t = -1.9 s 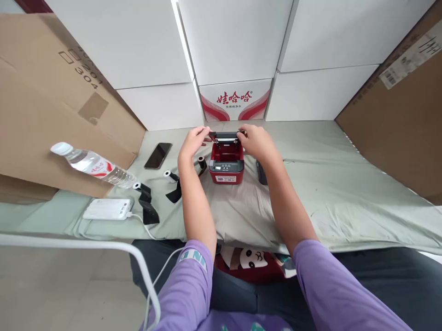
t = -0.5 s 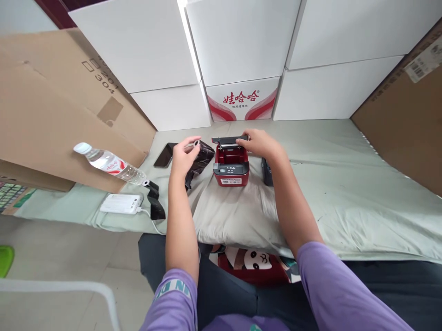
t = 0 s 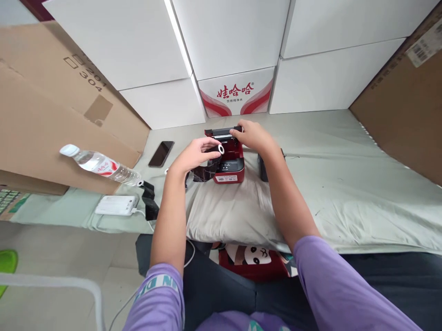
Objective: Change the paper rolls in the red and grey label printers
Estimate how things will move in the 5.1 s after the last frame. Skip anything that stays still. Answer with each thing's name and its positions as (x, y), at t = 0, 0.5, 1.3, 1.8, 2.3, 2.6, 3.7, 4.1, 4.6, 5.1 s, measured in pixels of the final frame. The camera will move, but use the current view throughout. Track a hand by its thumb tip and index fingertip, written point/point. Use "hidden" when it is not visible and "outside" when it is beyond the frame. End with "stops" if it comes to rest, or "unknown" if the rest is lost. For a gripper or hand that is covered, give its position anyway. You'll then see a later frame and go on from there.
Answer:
black paper roll with white end: (216, 151) (224, 156) (225, 152) (226, 149) (226, 158) (227, 148) (227, 149) (229, 148) (229, 152) (228, 161)
left hand: (222, 155)/(222, 146) (225, 159)/(235, 155) (243, 168)/(246, 162) (220, 145)/(223, 145) (226, 160)/(231, 157) (226, 145)/(227, 144) (221, 140)/(225, 136) (224, 139)/(228, 135) (225, 148)/(230, 143) (228, 176)/(235, 170)

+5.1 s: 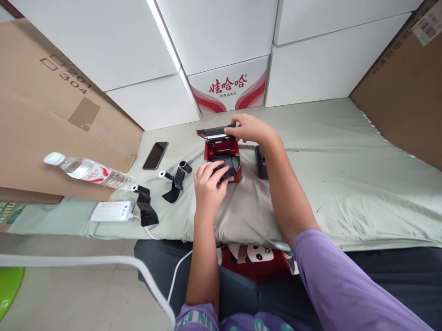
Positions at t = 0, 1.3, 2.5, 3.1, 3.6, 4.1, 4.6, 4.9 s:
red label printer: (225, 160) (223, 160) (222, 161) (223, 159) (222, 159) (224, 162) (223, 151) (225, 150)
grey label printer: (261, 164) (261, 164) (261, 164) (261, 164) (261, 164) (268, 162) stops
left hand: (224, 176)/(231, 169) (204, 148)/(205, 144) (204, 149)/(205, 144) (206, 152)/(204, 144) (199, 156)/(204, 149) (229, 182)/(212, 156) (227, 166)/(212, 148) (219, 158)/(208, 147)
right hand: (225, 133)/(230, 133) (231, 152)/(228, 148) (213, 146)/(220, 148) (229, 149)/(229, 140) (282, 156)/(295, 142) (259, 173)/(285, 150) stops

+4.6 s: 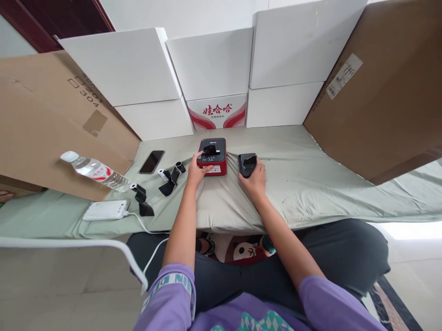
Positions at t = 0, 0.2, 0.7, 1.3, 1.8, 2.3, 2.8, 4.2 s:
red label printer: (213, 157) (214, 157) (211, 150) stops
left hand: (216, 167)/(204, 154) (210, 161)/(201, 153) (199, 149)/(203, 154) (199, 153)/(198, 148) (234, 171)/(238, 161) stops
right hand: (240, 174)/(256, 158) (243, 172)/(257, 157) (214, 161)/(223, 148) (221, 159)/(232, 144) (240, 175)/(260, 158) (241, 176)/(253, 161) (243, 174)/(255, 159) (264, 148)/(255, 152)

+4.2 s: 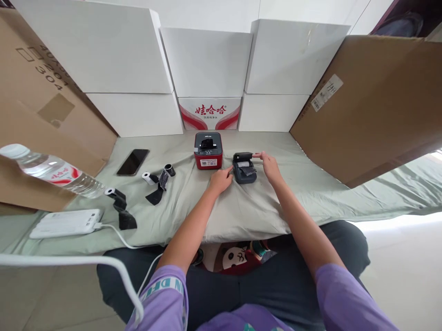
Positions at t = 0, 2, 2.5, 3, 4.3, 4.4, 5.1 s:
thin black roll with hollow core: (170, 170) (170, 170) (166, 168) (220, 157) (242, 165) (242, 165) hidden
small white roll with dark tail: hidden (187, 181) (184, 168) stops
right hand: (260, 152)/(251, 156) (184, 170)/(178, 164) (173, 166)/(163, 165) (222, 157)/(220, 149) (244, 160)/(239, 163) (246, 156)/(241, 157) (249, 160)/(246, 152)

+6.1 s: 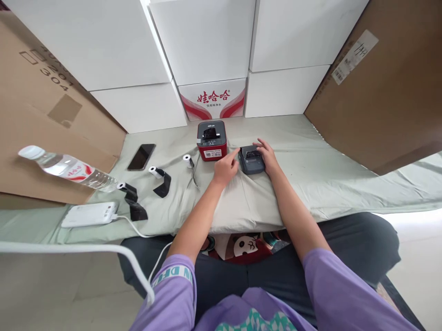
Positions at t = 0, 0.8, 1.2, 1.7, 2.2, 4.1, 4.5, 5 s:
black paper roll with white end: hidden hidden (212, 135) (212, 135) (212, 135) (173, 161) stops
black paper roll with white end: (156, 172) (156, 172) (156, 172) (156, 172) (156, 172) (193, 127) (212, 133) (211, 134)
left hand: (232, 160)/(238, 149) (199, 143)/(200, 142) (200, 141)/(202, 143) (203, 129)/(205, 132) (206, 138)/(211, 134) (196, 124)/(194, 122) (212, 136)/(214, 133) (211, 137)/(212, 134)

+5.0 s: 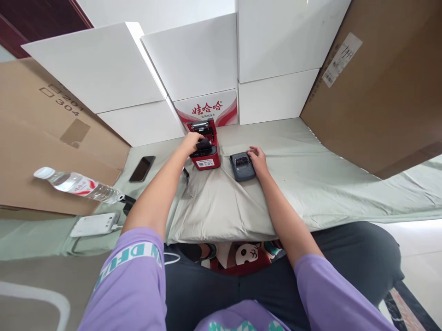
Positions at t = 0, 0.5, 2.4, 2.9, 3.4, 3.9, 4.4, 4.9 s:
left hand: (204, 147)/(206, 144) (210, 142)/(207, 145) (207, 130)/(206, 137) (201, 141)/(202, 141) (137, 177)/(135, 174) (139, 188)/(135, 192) (231, 178)/(234, 162) (228, 177)/(233, 166)

